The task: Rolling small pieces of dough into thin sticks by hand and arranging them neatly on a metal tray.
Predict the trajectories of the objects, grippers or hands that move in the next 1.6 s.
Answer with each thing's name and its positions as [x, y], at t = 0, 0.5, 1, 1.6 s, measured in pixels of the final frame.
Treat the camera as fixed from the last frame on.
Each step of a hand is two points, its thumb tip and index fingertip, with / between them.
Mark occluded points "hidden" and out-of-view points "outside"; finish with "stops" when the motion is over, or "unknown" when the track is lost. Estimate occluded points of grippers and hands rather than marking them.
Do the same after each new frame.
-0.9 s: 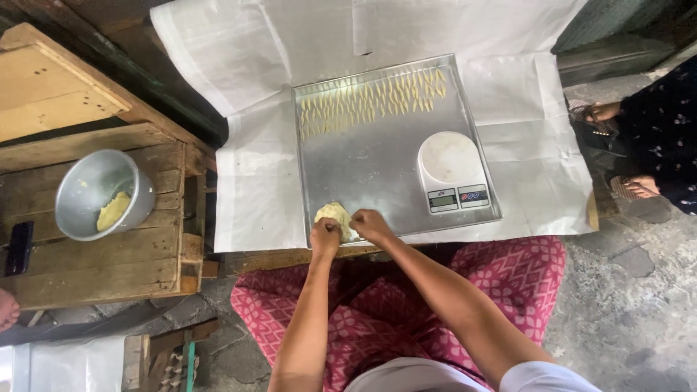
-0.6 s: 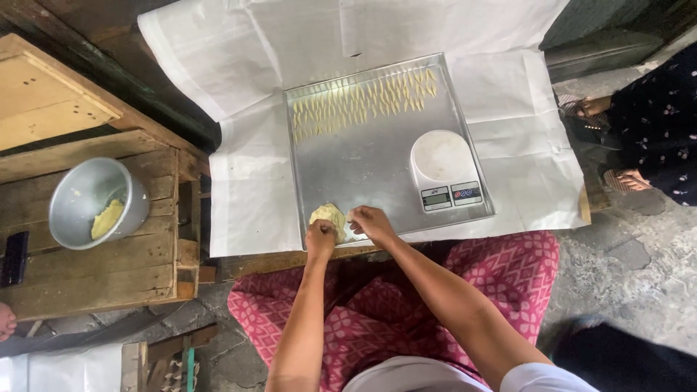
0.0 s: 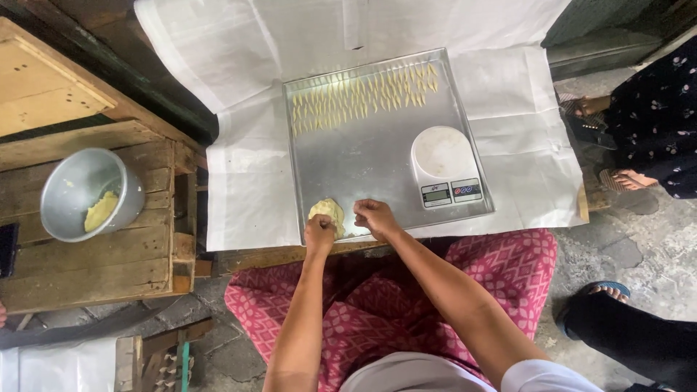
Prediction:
small piece of yellow dough: [356, 216] [354, 214] [345, 222] [370, 207]
right hand: [355, 205]/[356, 205] [352, 210]/[353, 204] [345, 223]/[343, 219] [367, 201]/[366, 199]

